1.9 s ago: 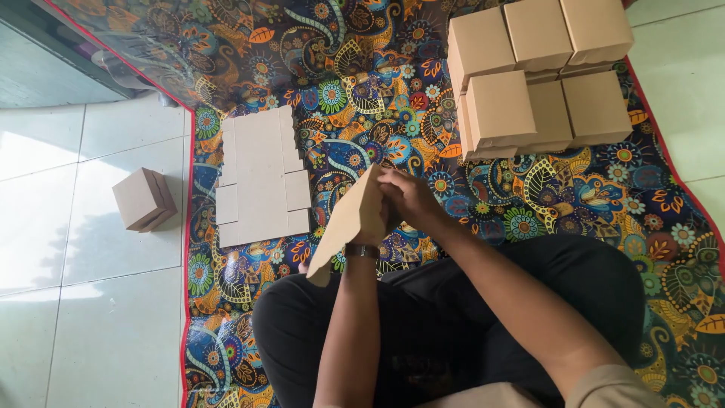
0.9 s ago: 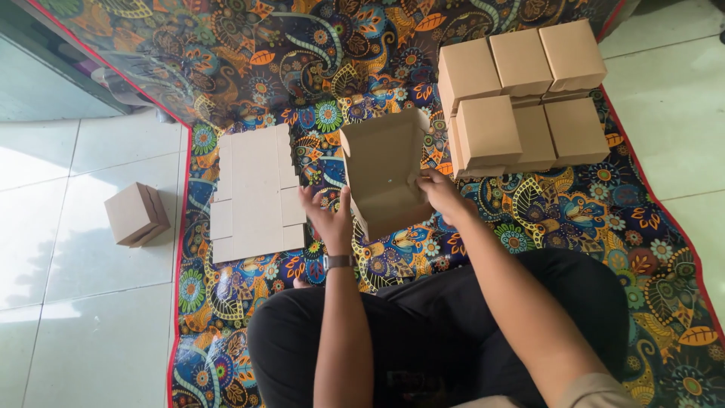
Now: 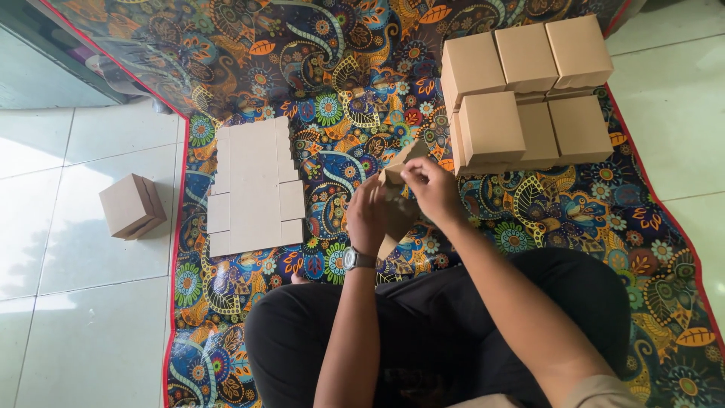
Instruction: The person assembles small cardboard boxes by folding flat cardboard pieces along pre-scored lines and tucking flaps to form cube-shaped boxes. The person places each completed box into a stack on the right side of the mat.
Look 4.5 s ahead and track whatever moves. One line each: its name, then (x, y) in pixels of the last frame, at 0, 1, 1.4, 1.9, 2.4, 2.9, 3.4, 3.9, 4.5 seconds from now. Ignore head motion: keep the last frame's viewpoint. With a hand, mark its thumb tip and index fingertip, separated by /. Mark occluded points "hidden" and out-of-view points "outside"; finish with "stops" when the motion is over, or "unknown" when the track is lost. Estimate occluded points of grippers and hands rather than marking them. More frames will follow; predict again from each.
brown cardboard box with scalloped lid: (399, 198) (396, 206) (399, 213) (400, 210) (412, 213) (406, 215) (410, 214) (371, 211) (386, 197)
left hand: (385, 191)/(379, 181) (376, 184)/(377, 186) (374, 188)/(378, 188) (376, 185)/(378, 189) (392, 189)/(381, 188) (388, 190)/(377, 175) (382, 194)/(380, 174) (328, 190)/(326, 182) (373, 183)/(370, 181)
right hand: (404, 170)/(404, 170) (386, 186)/(388, 190) (385, 187)/(391, 190) (383, 188)/(380, 185) (387, 190)/(387, 188) (390, 194)/(385, 185) (380, 188)/(379, 189) (381, 193)/(387, 190) (386, 189)/(391, 167)

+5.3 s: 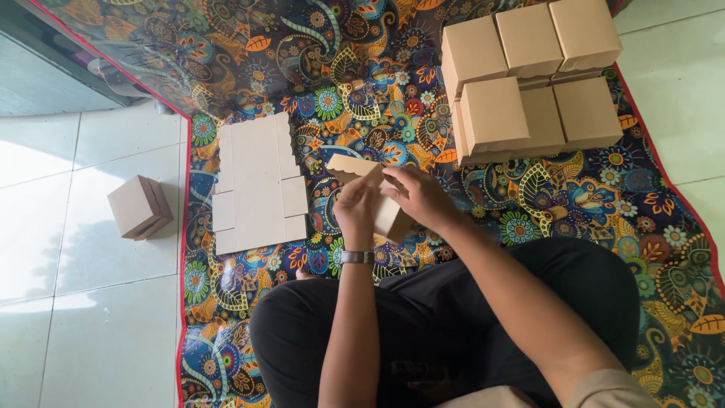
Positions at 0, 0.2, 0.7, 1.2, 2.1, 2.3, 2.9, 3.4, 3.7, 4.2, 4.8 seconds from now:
brown cardboard box with scalloped lid: (378, 198) (378, 195) (380, 195) (381, 195) (377, 197) (376, 194) (374, 206) (379, 202) (382, 212) (379, 214) (370, 200)
left hand: (371, 185)/(369, 178) (373, 187)/(370, 178) (380, 189)/(379, 183) (384, 188)/(381, 186) (383, 186)/(379, 183) (377, 183)/(376, 181) (373, 181)/(377, 183) (375, 179)/(380, 177) (376, 186)/(381, 183) (374, 186)/(375, 182) (376, 185)/(372, 177)
right hand: (385, 186)/(385, 172) (393, 174)/(393, 170) (389, 180)/(393, 176) (389, 181)/(391, 179) (391, 181)/(387, 180) (387, 185)/(385, 180) (378, 194)/(382, 177) (384, 186)/(384, 171) (379, 198)/(383, 168) (376, 198)/(377, 168) (384, 186)/(384, 183)

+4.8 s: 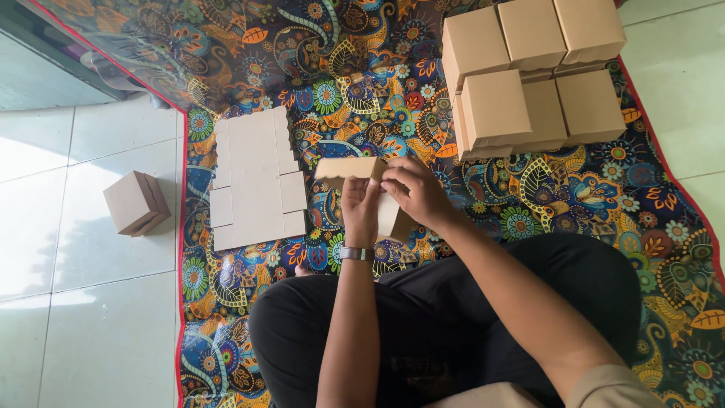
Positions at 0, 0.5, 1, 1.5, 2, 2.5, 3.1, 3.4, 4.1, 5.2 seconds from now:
brown cardboard box with scalloped lid: (369, 195) (373, 197) (386, 201) (382, 193) (371, 207) (371, 208) (370, 207) (367, 207) (376, 208) (394, 184)
left hand: (375, 180)/(371, 172) (380, 180)/(374, 174) (378, 176)/(372, 176) (368, 177)/(366, 175) (369, 176)/(376, 176) (376, 181)/(378, 185) (372, 185)/(377, 175) (370, 179)/(376, 176) (373, 187)/(387, 199) (353, 179)/(345, 150)
right hand: (384, 181)/(383, 178) (387, 178)/(383, 178) (377, 189)/(382, 175) (379, 191)/(381, 174) (378, 194)/(382, 172) (380, 196)/(381, 172) (376, 194)/(381, 172) (376, 194)/(381, 173) (382, 195)/(378, 174) (418, 152)/(407, 129)

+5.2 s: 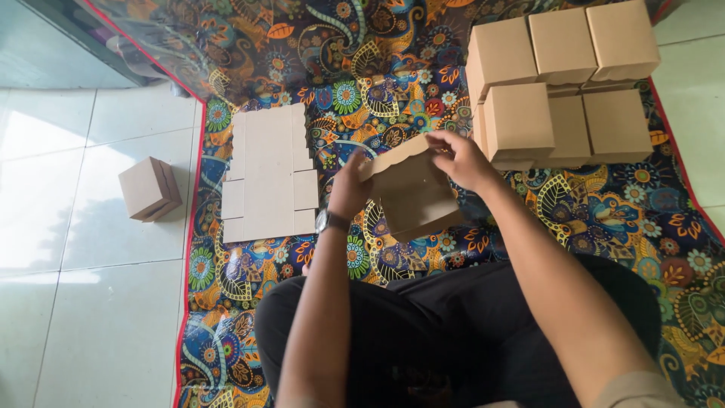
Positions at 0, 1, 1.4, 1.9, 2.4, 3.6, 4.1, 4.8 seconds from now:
brown cardboard box with scalloped lid: (410, 187) (396, 191) (397, 202) (396, 204) (403, 206) (391, 185) (396, 171) (411, 151)
left hand: (369, 179)/(363, 150) (358, 188)/(363, 162) (353, 199)/(369, 180) (373, 235)/(374, 192) (385, 230)/(378, 195) (411, 223)/(398, 178) (411, 193)/(404, 175) (415, 201)/(410, 166)
right hand: (437, 156)/(428, 133) (433, 183)/(427, 151) (440, 197)/(420, 178) (432, 216)/(414, 206) (441, 225)/(424, 216) (408, 213)/(399, 200) (414, 176)/(426, 155) (418, 183)/(428, 142)

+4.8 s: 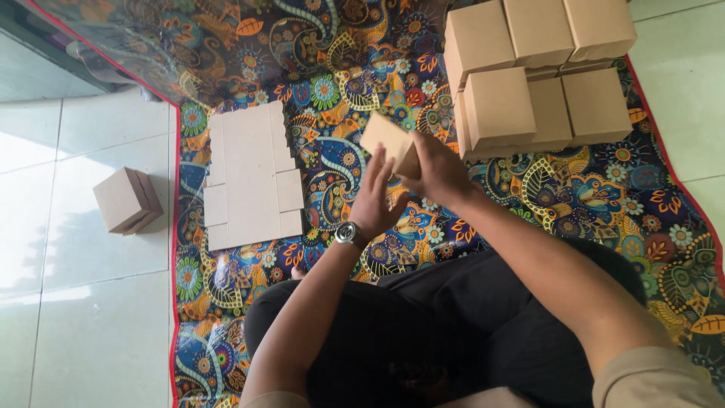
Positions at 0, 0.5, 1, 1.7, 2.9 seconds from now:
brown cardboard box with scalloped lid: (392, 145) (599, 94) (556, 112) (548, 132) (548, 132)
left hand: (402, 193)/(394, 159) (417, 194)/(401, 155) (479, 179)/(463, 138) (484, 147)/(459, 140) (436, 92)/(418, 90)
right hand: (404, 175)/(411, 133) (582, 140)/(598, 103) (541, 159)/(542, 140) (618, 149)/(628, 153) (637, 77)/(645, 72)

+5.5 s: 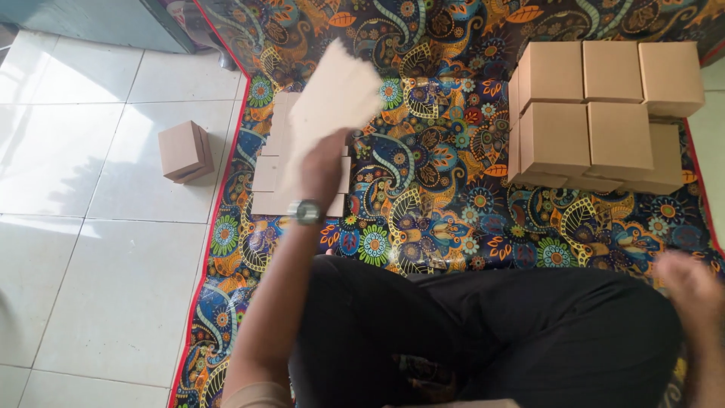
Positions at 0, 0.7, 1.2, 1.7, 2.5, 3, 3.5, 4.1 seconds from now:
flat die-cut cardboard sheet: (328, 119) (425, 166) (427, 173) (431, 179) (435, 204) (438, 215) (436, 231) (438, 239)
left hand: (341, 151)/(352, 132) (416, 228)/(418, 224) (425, 239)/(420, 226) (428, 239)/(423, 227) (434, 270)/(433, 238) (438, 275)/(432, 247) (430, 249)/(412, 235) (390, 227)/(375, 212)
right hand: (663, 248)/(668, 236) (449, 230)/(445, 224) (446, 231)/(434, 227) (447, 224)/(444, 208) (437, 186)/(440, 165) (456, 170)/(457, 163) (439, 268)/(438, 255) (428, 237)/(422, 214)

